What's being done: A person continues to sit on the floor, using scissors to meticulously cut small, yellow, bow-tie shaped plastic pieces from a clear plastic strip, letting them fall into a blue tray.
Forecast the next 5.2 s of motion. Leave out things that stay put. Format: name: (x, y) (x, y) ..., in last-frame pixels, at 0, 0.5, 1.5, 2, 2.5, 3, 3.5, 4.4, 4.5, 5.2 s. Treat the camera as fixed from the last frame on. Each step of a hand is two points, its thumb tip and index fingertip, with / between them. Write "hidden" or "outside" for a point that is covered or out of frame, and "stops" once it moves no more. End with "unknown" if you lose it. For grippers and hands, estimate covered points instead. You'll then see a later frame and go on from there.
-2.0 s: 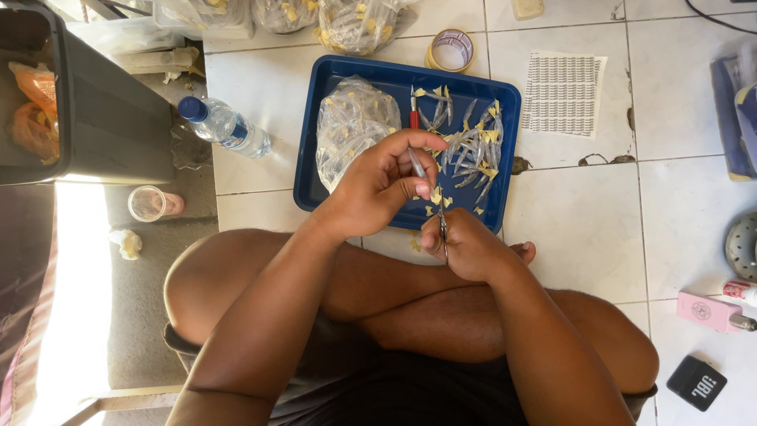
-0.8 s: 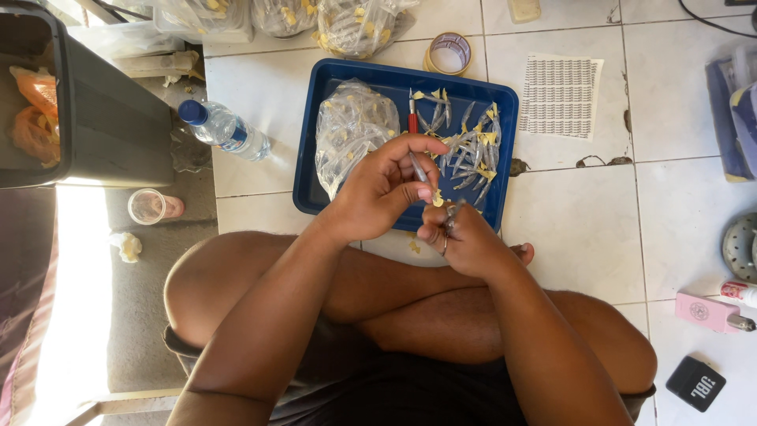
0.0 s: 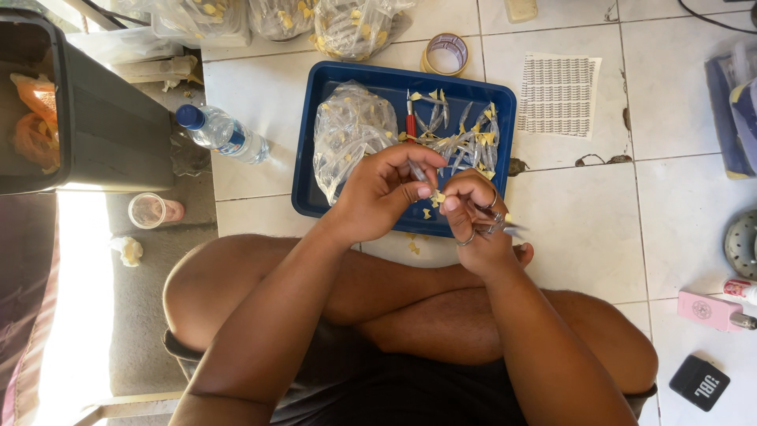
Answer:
small metal scissors: (494, 225) (498, 198) (453, 195) (454, 196) (453, 198) (487, 184) (456, 192) (499, 189) (501, 189) (483, 187)
clear plastic strip with yellow tip: (422, 175) (401, 167) hidden hidden hidden hidden hidden hidden hidden hidden
left hand: (434, 187)/(444, 161) (419, 173)/(420, 165) (375, 180)/(390, 143) (380, 161)/(388, 158) (381, 150)/(391, 145) (391, 150)/(403, 146) (399, 156)/(409, 150) (431, 182)/(436, 167) (442, 187)/(442, 172) (437, 192)/(449, 184)
right hand: (451, 195)/(447, 198) (457, 180)/(451, 179) (458, 209)/(456, 189) (459, 213)/(459, 197) (460, 209)/(453, 188) (496, 179)/(496, 172) (456, 209)/(472, 199) (460, 192)/(453, 175) (455, 193)/(449, 181) (463, 178)/(458, 170)

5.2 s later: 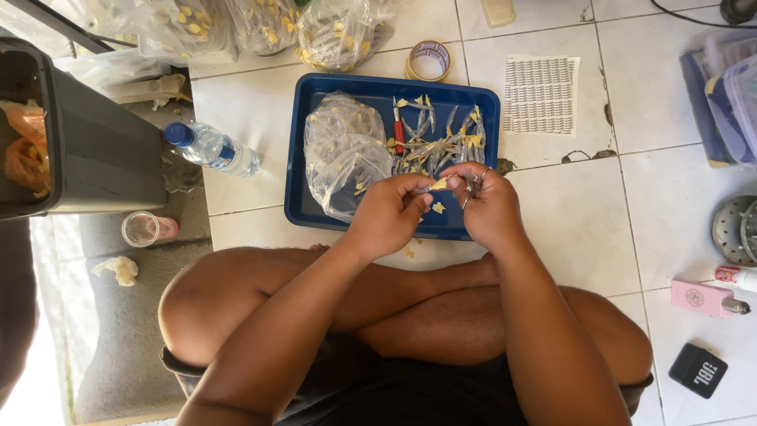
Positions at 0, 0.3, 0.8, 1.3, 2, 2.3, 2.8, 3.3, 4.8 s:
small metal scissors: (471, 187) (459, 183) (448, 203) (444, 204) (447, 204) (448, 203) (448, 202) (449, 201) (432, 216)
clear plastic strip with yellow tip: (431, 187) (429, 174) (428, 174) (433, 179) (435, 183) (435, 182) (435, 180) (434, 179) (404, 183)
left hand: (426, 194)/(437, 186) (416, 179)/(433, 162) (430, 184)/(431, 164) (437, 188)/(438, 169) (437, 191)/(438, 169) (439, 191)/(438, 168) (436, 189)/(438, 167) (431, 187)/(436, 166) (412, 177)/(412, 178)
right hand: (451, 179)/(446, 172) (458, 195)/(464, 193) (426, 206)/(421, 215) (422, 209)/(429, 225) (425, 213)/(435, 223) (425, 212)/(433, 222) (425, 209)/(440, 225) (428, 209)/(450, 231) (414, 226)/(444, 251)

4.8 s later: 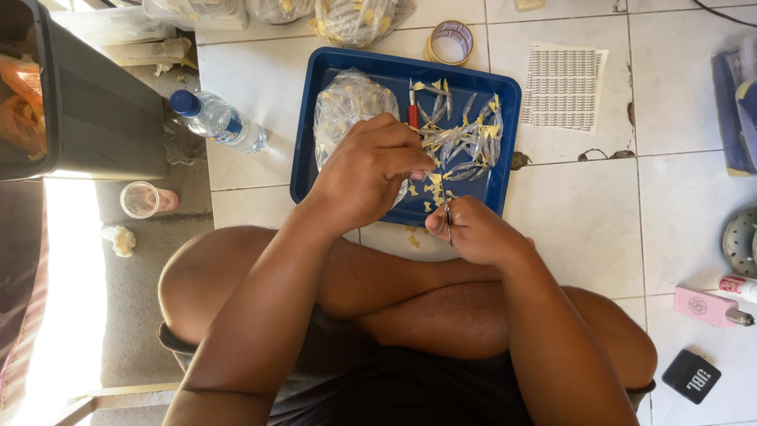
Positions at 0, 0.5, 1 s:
small metal scissors: (446, 208) (449, 208) (498, 192)
clear plastic strip with yellow tip: (423, 173) (421, 174) (433, 185)
left hand: (432, 167)/(432, 167) (426, 166)/(425, 170) (437, 185)/(433, 187)
right hand: (426, 218)/(454, 245) (429, 218)/(454, 244) (447, 182)/(447, 181)

